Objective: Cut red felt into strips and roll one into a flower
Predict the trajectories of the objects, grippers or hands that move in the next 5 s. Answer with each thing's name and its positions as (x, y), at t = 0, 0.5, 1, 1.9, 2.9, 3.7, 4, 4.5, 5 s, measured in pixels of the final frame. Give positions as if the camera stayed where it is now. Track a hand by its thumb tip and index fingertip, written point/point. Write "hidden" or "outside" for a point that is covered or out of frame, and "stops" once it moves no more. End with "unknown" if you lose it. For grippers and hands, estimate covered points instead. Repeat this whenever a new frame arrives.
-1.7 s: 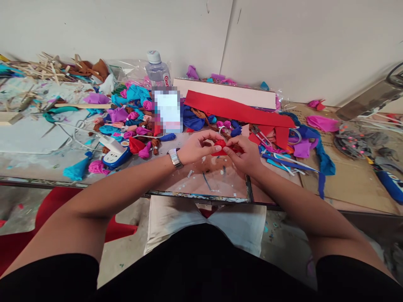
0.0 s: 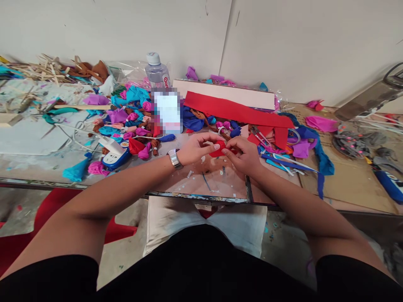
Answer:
small red felt piece: (219, 149) (217, 151) (219, 152) (225, 141) (221, 152) (219, 149) stops
left hand: (222, 148)/(224, 142) (222, 147)/(226, 143) (222, 146)/(220, 139) (222, 142)/(215, 147) (222, 149)/(225, 143) (220, 149)/(222, 140) stops
right hand: (222, 151)/(226, 151) (221, 152)/(224, 145) (223, 151)/(220, 141) (230, 142)/(230, 135) (220, 154)/(225, 141) (222, 149)/(224, 148) stops

